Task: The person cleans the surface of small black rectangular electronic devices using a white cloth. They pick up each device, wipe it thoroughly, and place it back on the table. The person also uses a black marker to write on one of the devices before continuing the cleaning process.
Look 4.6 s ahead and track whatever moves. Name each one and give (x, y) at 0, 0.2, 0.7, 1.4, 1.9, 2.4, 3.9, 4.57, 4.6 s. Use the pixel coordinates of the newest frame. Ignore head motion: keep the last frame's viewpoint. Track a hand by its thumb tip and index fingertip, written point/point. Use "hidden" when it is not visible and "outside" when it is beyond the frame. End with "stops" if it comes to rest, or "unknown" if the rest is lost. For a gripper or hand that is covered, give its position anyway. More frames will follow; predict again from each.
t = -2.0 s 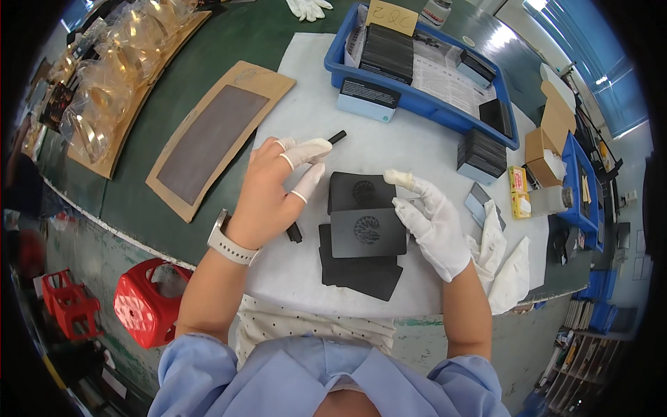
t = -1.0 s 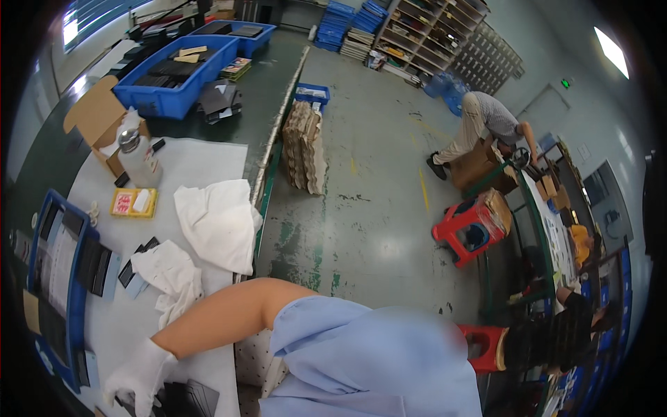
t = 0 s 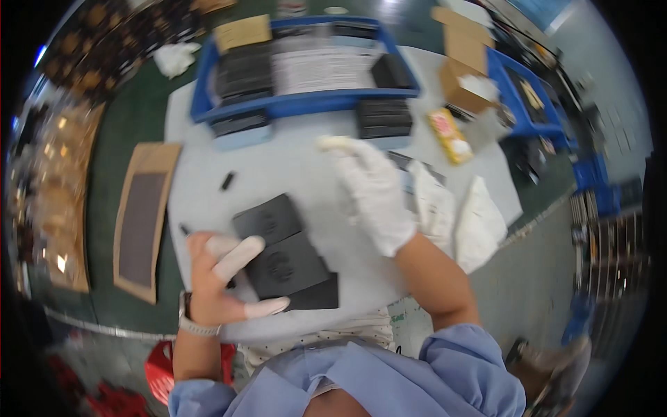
black card with round emblem: (287, 267) (288, 263) (285, 257) (299, 260) (537, 191) (535, 175) hidden hidden hidden
black card with round emblem: (268, 220) (268, 220) (268, 220) (268, 220) (268, 220) (268, 220) (269, 224) (291, 244) (291, 244)
left hand: (279, 301)/(259, 244) (283, 297)/(261, 242) (281, 290)/(260, 238) (231, 232)/(222, 206) (262, 264)/(227, 205) (255, 260)/(225, 210) (270, 255)/(245, 213) (288, 276)/(262, 229) (289, 276)/(264, 229)
right hand: (333, 159)/(321, 150) (335, 157)/(321, 154) (317, 181)/(310, 167) (315, 224)/(303, 189) (552, 182)/(554, 180) (550, 168)/(544, 171) (299, 252)/(278, 168) (331, 168)/(334, 144) (320, 182)/(320, 157)

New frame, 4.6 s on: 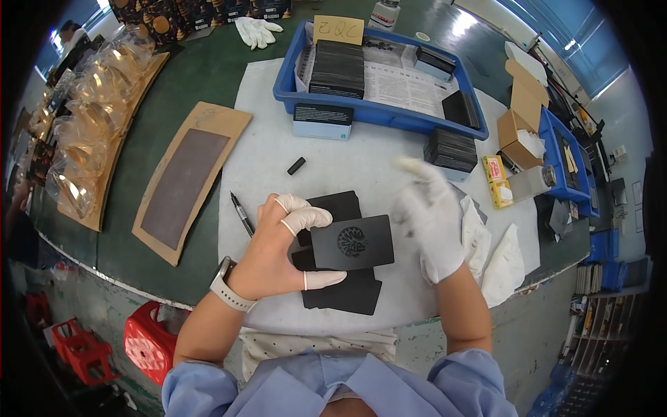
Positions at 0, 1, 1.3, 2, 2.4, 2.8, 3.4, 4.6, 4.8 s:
black card with round emblem: (352, 243) (337, 232) (305, 220) (311, 221) (315, 222) (319, 223) (341, 233) (354, 245) (351, 246)
left hand: (335, 274)/(328, 223) (319, 266)/(304, 217) (284, 252)/(269, 198) (269, 192)/(244, 155) (257, 197)/(232, 163) (291, 252)/(266, 191) (324, 266)/(311, 209) (315, 270)/(302, 192) (306, 255)/(291, 187)
right hand: (392, 193)/(394, 169) (405, 190)/(406, 158) (374, 188)/(387, 148) (277, 201)/(296, 134) (302, 232)/(319, 154) (338, 230)/(347, 164) (417, 185)/(415, 167) (377, 216)/(381, 182) (377, 217)/(379, 183)

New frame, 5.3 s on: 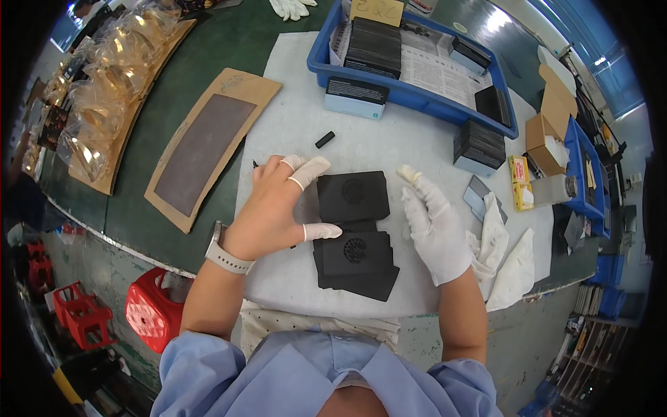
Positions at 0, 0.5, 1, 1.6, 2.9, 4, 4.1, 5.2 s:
black card with round emblem: (353, 196) (353, 195) (355, 196) (358, 196) (361, 220) (352, 242) stops
left hand: (332, 233)/(326, 167) (330, 228)/(330, 168) (331, 231)/(334, 172) (331, 232)/(331, 155) (332, 242)/(326, 151) outside outside outside/(556, 397)
right hand: (403, 200)/(402, 175) (367, 220)/(396, 147) (365, 227)/(399, 142) (367, 231)/(404, 141) (379, 252)/(402, 161) (408, 193)/(409, 164) (411, 194)/(411, 165) (399, 191)/(401, 167)

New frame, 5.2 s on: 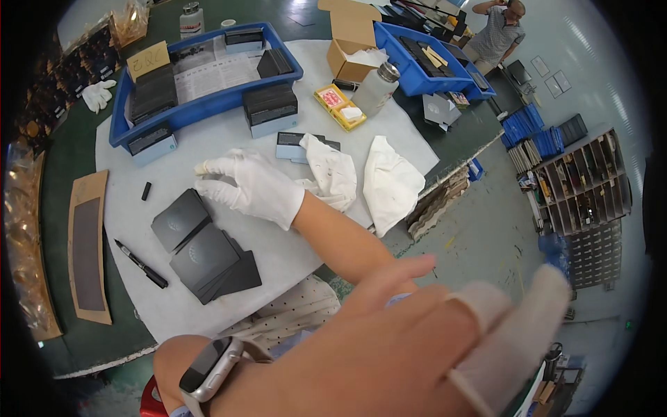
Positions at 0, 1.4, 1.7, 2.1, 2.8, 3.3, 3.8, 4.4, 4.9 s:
black card with round emblem: (203, 256) (203, 256) (203, 256) (212, 263) (216, 270) (218, 274) hidden hidden hidden
stack of black cards: (214, 264) (214, 264) (210, 265) (214, 270) (216, 271) (217, 274) (199, 294) hidden hidden
left hand: (479, 343)/(488, 272) (229, 313)/(166, 268) (231, 306)/(174, 264) (230, 308)/(182, 265) (227, 305)/(189, 262) (227, 304)/(190, 264) (207, 302)/(173, 266) (212, 297)/(177, 252) (205, 294)/(170, 252)
right hand: (205, 191)/(206, 171) (227, 191)/(239, 183) (215, 209)/(235, 208) (215, 219)/(235, 223) (221, 234)/(229, 229) (231, 258)/(217, 239) (221, 313)/(204, 275) (194, 282)/(172, 254) (178, 261)/(171, 249)

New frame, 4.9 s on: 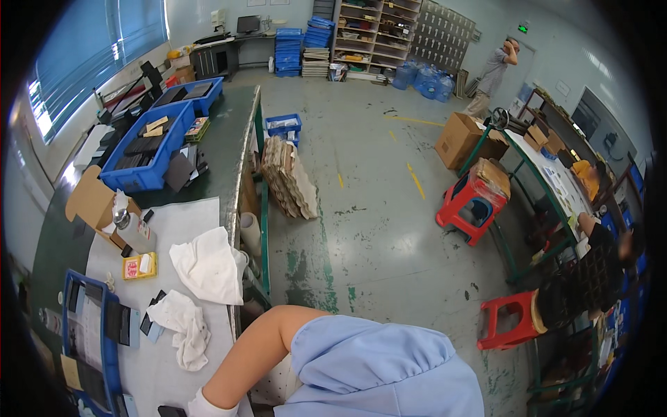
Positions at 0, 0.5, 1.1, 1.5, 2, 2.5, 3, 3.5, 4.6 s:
right hand: outside outside outside outside outside/(188, 411) (200, 389)/(180, 382) (198, 388)/(178, 382) (199, 391)/(178, 386) (202, 393)/(182, 388)

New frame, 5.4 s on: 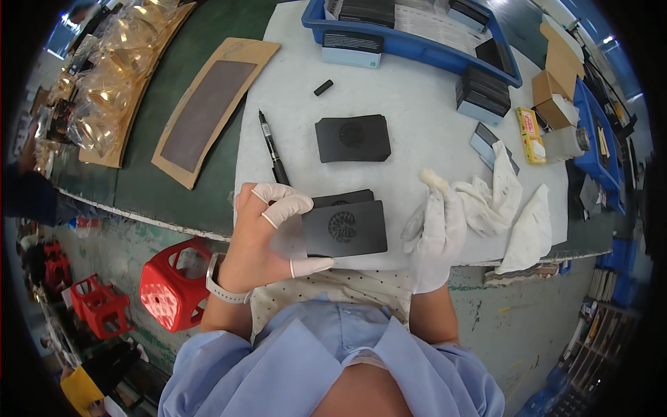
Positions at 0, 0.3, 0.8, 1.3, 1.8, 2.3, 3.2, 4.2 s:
black card with round emblem: (344, 229) (360, 255) (336, 257) (347, 245) (340, 249) (335, 257) (335, 248) (322, 246)
left hand: (322, 257)/(310, 210) (332, 282)/(324, 233) (313, 284)/(296, 239) (309, 282)/(274, 211) (305, 253)/(278, 206) (286, 234)/(270, 207) (303, 269)/(282, 223) (313, 283)/(281, 210)
right hand: (423, 202)/(422, 174) (392, 208)/(386, 185) (376, 225)/(376, 187) (375, 218)/(381, 179) (367, 220)/(373, 181) (361, 224)/(368, 183) (369, 216)/(376, 177) (387, 212)/(374, 184)

